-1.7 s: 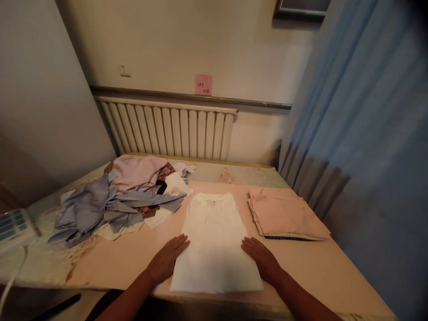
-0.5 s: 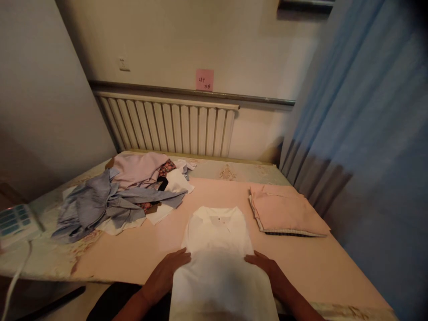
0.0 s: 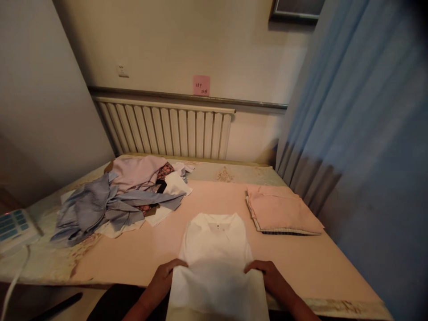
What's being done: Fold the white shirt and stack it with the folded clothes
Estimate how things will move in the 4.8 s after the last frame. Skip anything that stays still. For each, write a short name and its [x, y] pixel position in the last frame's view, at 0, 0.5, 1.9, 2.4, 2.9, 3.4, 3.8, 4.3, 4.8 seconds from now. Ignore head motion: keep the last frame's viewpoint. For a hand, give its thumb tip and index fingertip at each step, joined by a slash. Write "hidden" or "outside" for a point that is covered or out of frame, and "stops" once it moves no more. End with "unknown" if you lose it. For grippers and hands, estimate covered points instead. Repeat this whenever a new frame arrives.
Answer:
white shirt: [217, 267] [216, 239] [215, 244] stops
left hand: [181, 267]/[187, 268] [188, 235]/[182, 247] [207, 244]/[209, 230] [223, 246]/[222, 233] [215, 245]/[213, 232] [209, 245]/[208, 232] [204, 246]/[202, 232] [198, 246]/[197, 232] [198, 246]/[198, 232]
right hand: [253, 272]/[247, 272] [243, 237]/[244, 246] [250, 249]/[250, 249] [252, 249]/[251, 242] stops

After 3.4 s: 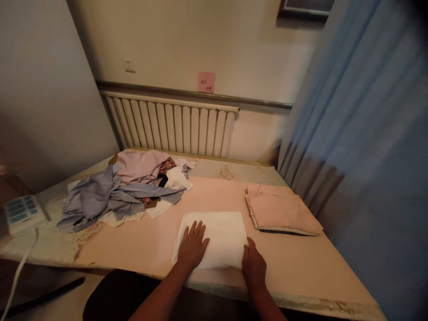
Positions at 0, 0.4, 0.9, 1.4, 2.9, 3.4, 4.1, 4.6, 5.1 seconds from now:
left hand: [206, 239]/[206, 226] [201, 239]/[200, 226] [196, 239]/[196, 226] [196, 239]/[196, 226] [210, 243]/[213, 230] [211, 241]/[213, 229] [202, 242]/[202, 228] [194, 243]/[194, 229] [194, 243]/[194, 229]
right hand: [248, 246]/[248, 239] [247, 246]/[248, 239] [247, 247]/[247, 240] [247, 247]/[247, 240] [216, 239]/[212, 230] [216, 240]/[213, 231] [225, 243]/[226, 232] [221, 243]/[223, 231] [215, 228]/[216, 219]

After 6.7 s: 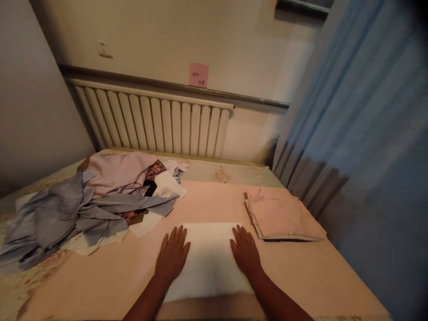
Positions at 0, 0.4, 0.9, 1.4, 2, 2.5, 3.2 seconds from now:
right hand: [233, 240]/[233, 229] [233, 241]/[232, 230] [232, 241]/[232, 230] [232, 242]/[233, 230] [234, 238]/[234, 229] [218, 230]/[215, 224] [218, 230]/[214, 231]

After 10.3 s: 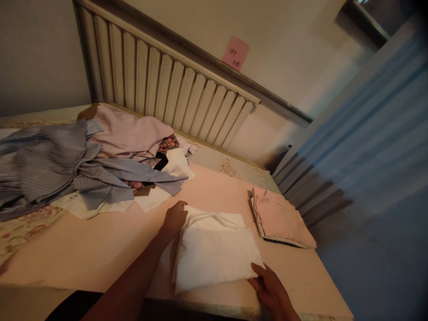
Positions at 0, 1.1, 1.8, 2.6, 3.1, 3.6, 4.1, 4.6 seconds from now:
left hand: [184, 211]/[187, 205] [199, 226]/[200, 230] [199, 227]/[199, 231] [199, 221]/[196, 226] [189, 220]/[188, 222] [191, 221]/[196, 211] stops
right hand: [253, 264]/[251, 263] [213, 240]/[214, 224] [241, 224]/[236, 219] [241, 232]/[236, 233] [240, 226]/[236, 224] [241, 224]/[238, 224] [227, 240]/[224, 228] [234, 238]/[234, 228]

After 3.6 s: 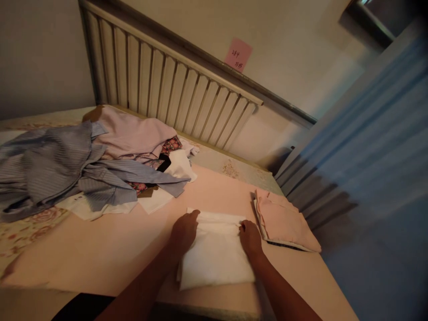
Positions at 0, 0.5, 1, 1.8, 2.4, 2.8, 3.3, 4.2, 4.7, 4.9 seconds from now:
left hand: [194, 222]/[199, 213] [193, 222]/[198, 212] [194, 222]/[197, 212] [194, 221]/[196, 212] [193, 218]/[195, 211] [218, 244]/[218, 230] [213, 247]/[214, 233] stops
right hand: [244, 227]/[241, 227] [230, 242]/[228, 230] [238, 241]/[237, 231] [239, 240]/[237, 231] [238, 241]/[237, 231] [239, 241]/[237, 232] [239, 244]/[235, 234] [264, 252]/[261, 244] [261, 252]/[258, 238] [246, 254]/[241, 242]

